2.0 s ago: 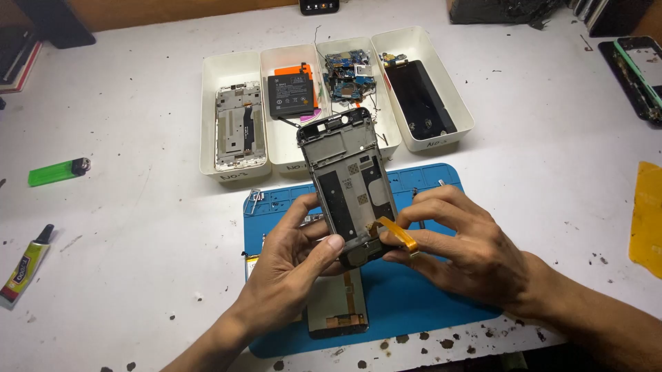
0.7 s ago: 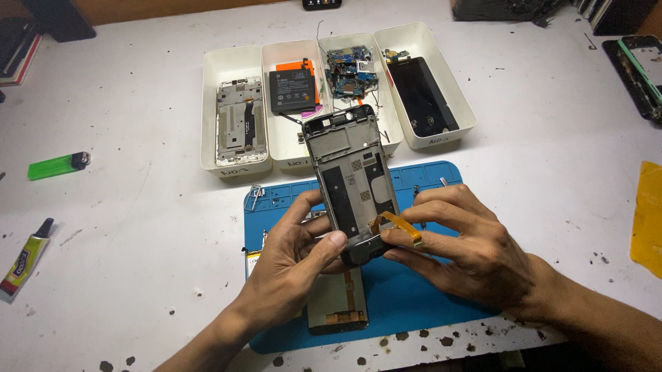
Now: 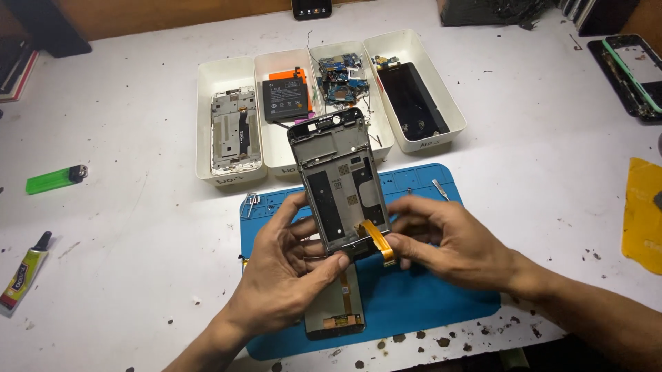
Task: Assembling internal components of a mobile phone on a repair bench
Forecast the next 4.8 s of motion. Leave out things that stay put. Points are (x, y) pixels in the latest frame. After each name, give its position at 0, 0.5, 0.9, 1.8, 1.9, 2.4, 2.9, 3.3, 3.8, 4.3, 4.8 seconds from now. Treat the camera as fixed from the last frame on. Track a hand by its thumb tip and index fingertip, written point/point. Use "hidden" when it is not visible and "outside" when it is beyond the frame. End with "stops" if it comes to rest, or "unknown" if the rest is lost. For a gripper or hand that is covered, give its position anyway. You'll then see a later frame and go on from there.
phone midframe with orange flex cable: (340, 184) (350, 185) (349, 187) (355, 181) (355, 182) (351, 176) (350, 179) (357, 176) (355, 179) (362, 183) (355, 180)
left hand: (349, 255)/(338, 199) (348, 250)/(340, 203) (349, 257)/(343, 214) (354, 250)/(334, 253) (352, 251)/(328, 259) (353, 249)/(356, 224) (355, 255)/(359, 216) (354, 251)/(361, 228) (360, 254)/(362, 223) (359, 258)/(368, 227) (350, 243)/(364, 229)
right hand: (389, 248)/(378, 222) (382, 247)/(392, 251) (381, 257)/(387, 258) (387, 250)/(399, 253) (387, 252)/(398, 254) (394, 249)/(388, 212) (391, 246)/(390, 233) (390, 248)/(397, 236) (387, 248)/(390, 239) (390, 251)/(387, 239) (383, 245)/(397, 240)

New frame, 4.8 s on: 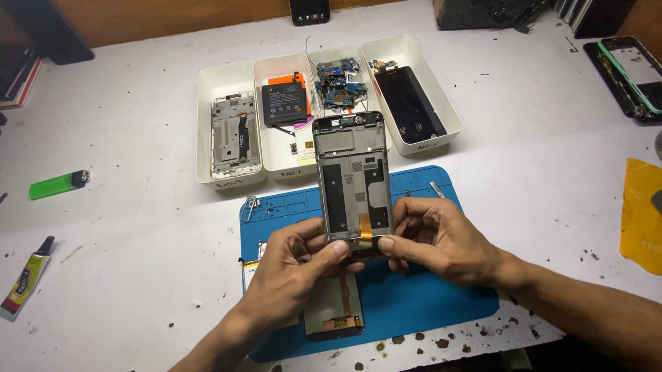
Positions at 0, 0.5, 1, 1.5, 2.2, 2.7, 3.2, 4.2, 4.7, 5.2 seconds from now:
phone midframe with orange flex cable: (353, 183) (352, 193) (358, 193) (351, 200) (348, 195) (353, 208) (351, 224) (370, 245) (376, 247) (370, 254)
small black loudspeaker module: (362, 248) (361, 239) (366, 237) (367, 245) (365, 243) (381, 239) (396, 246) (396, 256) (393, 273) (381, 291)
left hand: (348, 246)/(361, 231) (344, 237)/(349, 214) (338, 231)/(348, 251) (349, 244)/(329, 284) (350, 244)/(366, 242) (326, 242)/(328, 254) (378, 261)/(386, 257) (367, 268)/(373, 260) (366, 278)/(367, 267) (351, 293)/(352, 281)
right hand: (381, 247)/(394, 243) (381, 235)/(382, 243) (393, 233)/(394, 238) (390, 238)/(387, 240) (382, 234)/(390, 239) (401, 219)/(402, 223) (396, 227)/(391, 236) (411, 291)/(386, 232) (412, 271)/(408, 256) (411, 322)/(386, 274)

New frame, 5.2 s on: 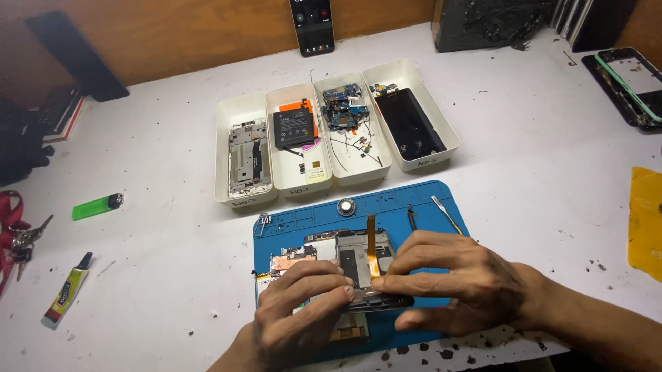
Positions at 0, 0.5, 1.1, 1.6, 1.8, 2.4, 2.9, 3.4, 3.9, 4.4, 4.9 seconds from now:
phone midframe with orange flex cable: (364, 265) (363, 268) (363, 269) (369, 264) (380, 242) (346, 210) (350, 209) (353, 216) (376, 229) (390, 260) (378, 237)
small black loudspeaker module: (374, 299) (374, 304) (375, 308) (375, 302) (373, 289) (359, 276) (362, 276) (364, 277) (365, 285) (370, 289) (364, 283)
left hand: (349, 302)/(349, 290) (353, 312)/(357, 298) (356, 312)/(357, 307) (355, 320)/(360, 301) (340, 308)/(320, 241) (351, 276)/(351, 272) (352, 276)/(353, 254) (358, 288)/(356, 262) (361, 298)/(356, 262) (360, 300)/(356, 273) (356, 294)/(352, 266)
right hand: (400, 327)/(376, 282) (398, 303)/(378, 295) (402, 310)/(378, 303) (397, 305)/(386, 291) (403, 285)/(395, 282) (383, 293)/(381, 280) (388, 271)/(392, 216) (392, 279)/(402, 229) (384, 276)/(390, 242) (402, 278)/(393, 285) (381, 292)/(395, 281)

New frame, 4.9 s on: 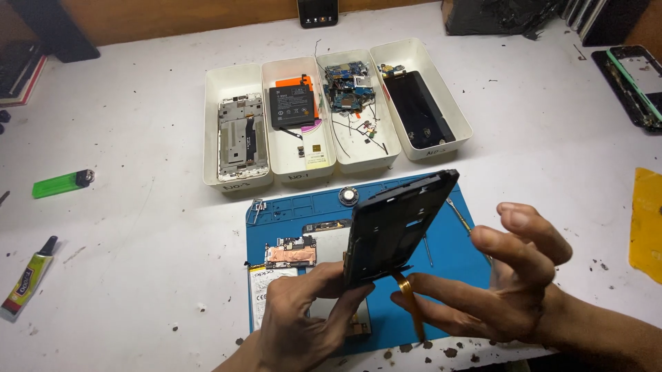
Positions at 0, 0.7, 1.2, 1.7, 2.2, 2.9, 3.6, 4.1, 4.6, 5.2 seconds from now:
phone midframe with orange flex cable: (393, 229) (387, 224) (381, 217) (366, 207) (366, 204) (354, 195) (358, 197) (355, 193) (360, 198) (364, 209)
small black loudspeaker module: (376, 278) (373, 273) (372, 275) (377, 274) (376, 273) (371, 262) (369, 262) (366, 255) (368, 254) (373, 256)
left hand: (366, 289)/(364, 259) (370, 285)/(360, 257) (370, 285)/(361, 255) (374, 285)/(368, 256) (374, 283)/(367, 261) (362, 271)/(351, 262) (362, 267)/(357, 253) (358, 263)/(358, 257) (351, 254)/(364, 236) (356, 263)/(355, 237)
right hand: (394, 289)/(414, 278) (392, 269)/(394, 279) (386, 271)/(404, 284) (383, 283)/(402, 279) (386, 274)/(396, 269) (402, 262)/(409, 214) (388, 261)/(396, 264) (385, 253)/(403, 255) (385, 245)/(402, 252) (391, 249)/(377, 210)

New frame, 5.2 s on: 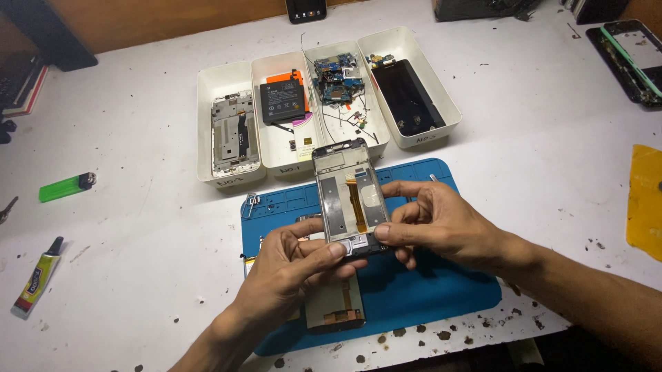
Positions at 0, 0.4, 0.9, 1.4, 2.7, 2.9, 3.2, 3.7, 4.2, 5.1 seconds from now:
phone midframe with orange flex cable: (352, 198) (350, 199) (362, 197) (360, 206) (341, 258) (331, 262) (337, 256) (355, 294) (361, 278) (371, 281)
small black loudspeaker module: (362, 244) (361, 247) (378, 235) (379, 243) (408, 288) (398, 288) (399, 232) (376, 236) (347, 220) (363, 245)
left hand: (343, 251)/(346, 226) (344, 250)/(349, 224) (354, 249)/(360, 237) (358, 251)/(365, 246) (323, 172)/(345, 147) (344, 195)/(362, 180) (317, 217)/(350, 201) (345, 221)/(347, 252) (329, 231)/(344, 243) (351, 252)/(350, 247)
right hand: (379, 236)/(367, 199) (379, 238)/(371, 203) (395, 226)/(383, 185) (395, 227)/(374, 194) (418, 254)/(345, 236) (399, 257)/(347, 223) (385, 213)/(346, 175) (354, 240)/(312, 182) (366, 222)/(373, 239) (378, 259)/(375, 250)

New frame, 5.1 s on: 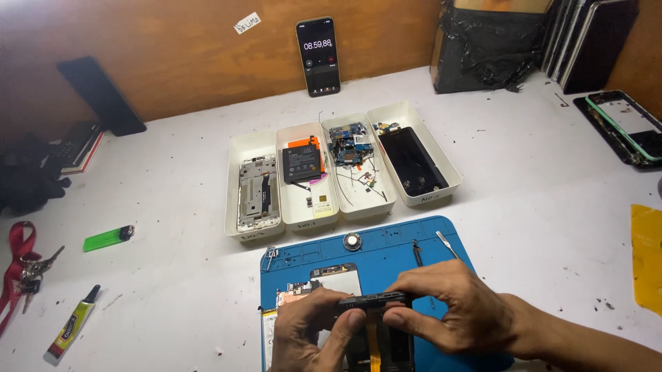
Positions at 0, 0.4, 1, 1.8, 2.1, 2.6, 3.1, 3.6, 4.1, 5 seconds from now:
phone midframe with orange flex cable: (381, 339) (377, 339) (372, 346) (363, 344) (365, 345) (366, 345) (370, 346) (364, 347) stops
small black loudspeaker module: (372, 303) (371, 299) (367, 291) (364, 284) (365, 286) (363, 287) (365, 291) (357, 287) stops
left hand: (362, 309)/(361, 304) (360, 308)/(361, 304) (347, 290)/(346, 306) (346, 284)/(356, 291) (344, 284)/(343, 303) (341, 282)/(331, 306) (344, 288)/(340, 310) (354, 297)/(354, 292) (353, 300)/(353, 296) (353, 304)/(352, 300)
right hand: (386, 318)/(383, 309) (385, 310)/(380, 311) (388, 289)/(366, 309) (380, 278)/(372, 311) (381, 282)/(370, 309) (382, 284)/(369, 308) (384, 280)/(356, 288) (376, 296)/(367, 275) (377, 293)/(367, 279) (377, 295)/(369, 282)

